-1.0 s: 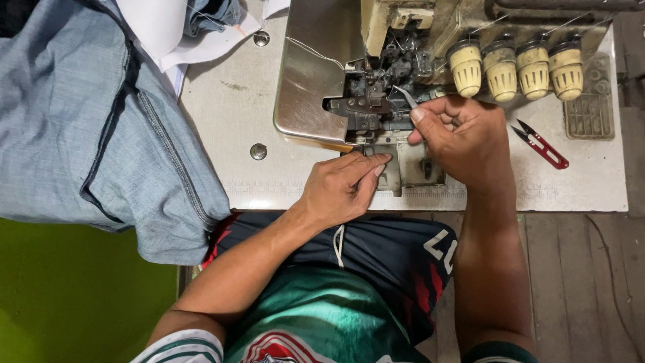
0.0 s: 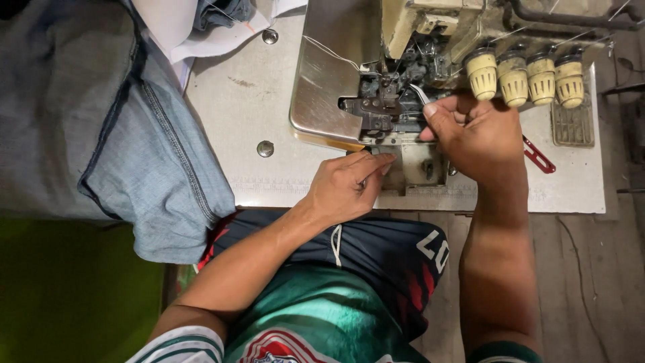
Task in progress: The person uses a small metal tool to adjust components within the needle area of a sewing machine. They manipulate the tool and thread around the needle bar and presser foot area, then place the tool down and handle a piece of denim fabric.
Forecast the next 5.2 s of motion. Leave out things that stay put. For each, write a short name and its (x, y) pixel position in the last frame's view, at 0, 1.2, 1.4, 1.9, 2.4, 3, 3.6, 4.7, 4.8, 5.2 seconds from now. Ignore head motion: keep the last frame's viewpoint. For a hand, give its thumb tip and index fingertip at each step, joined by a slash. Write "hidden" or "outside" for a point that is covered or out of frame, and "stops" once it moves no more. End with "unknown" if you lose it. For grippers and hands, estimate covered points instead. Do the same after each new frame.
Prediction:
metal tweezers: (423, 98) (535, 147) (548, 168) (549, 182) (543, 173) (534, 161) hidden hidden hidden (424, 141)
hinged beige sewing machine looper cover: (415, 167) (415, 167) (415, 167) (415, 167) (415, 167) (415, 167) (415, 167) (451, 154) (451, 142) (429, 111)
shiny metal cloth plate: (326, 86) (326, 86) (326, 86) (326, 86) (326, 86) (326, 86) (326, 86) (346, 74) (344, 71) (339, 68)
left hand: (378, 165)/(394, 162) (394, 169)/(408, 162) (396, 170)/(410, 162) (400, 169)/(413, 164) (407, 177)/(413, 173) (409, 181)/(422, 177) (394, 186)/(412, 176) (358, 92)/(359, 21) (351, 87)/(355, 26) (316, 138)/(326, 101)
right hand: (428, 107)/(429, 115) (545, 162)/(543, 160) (568, 160)/(559, 163) (585, 170)/(576, 170) unknown

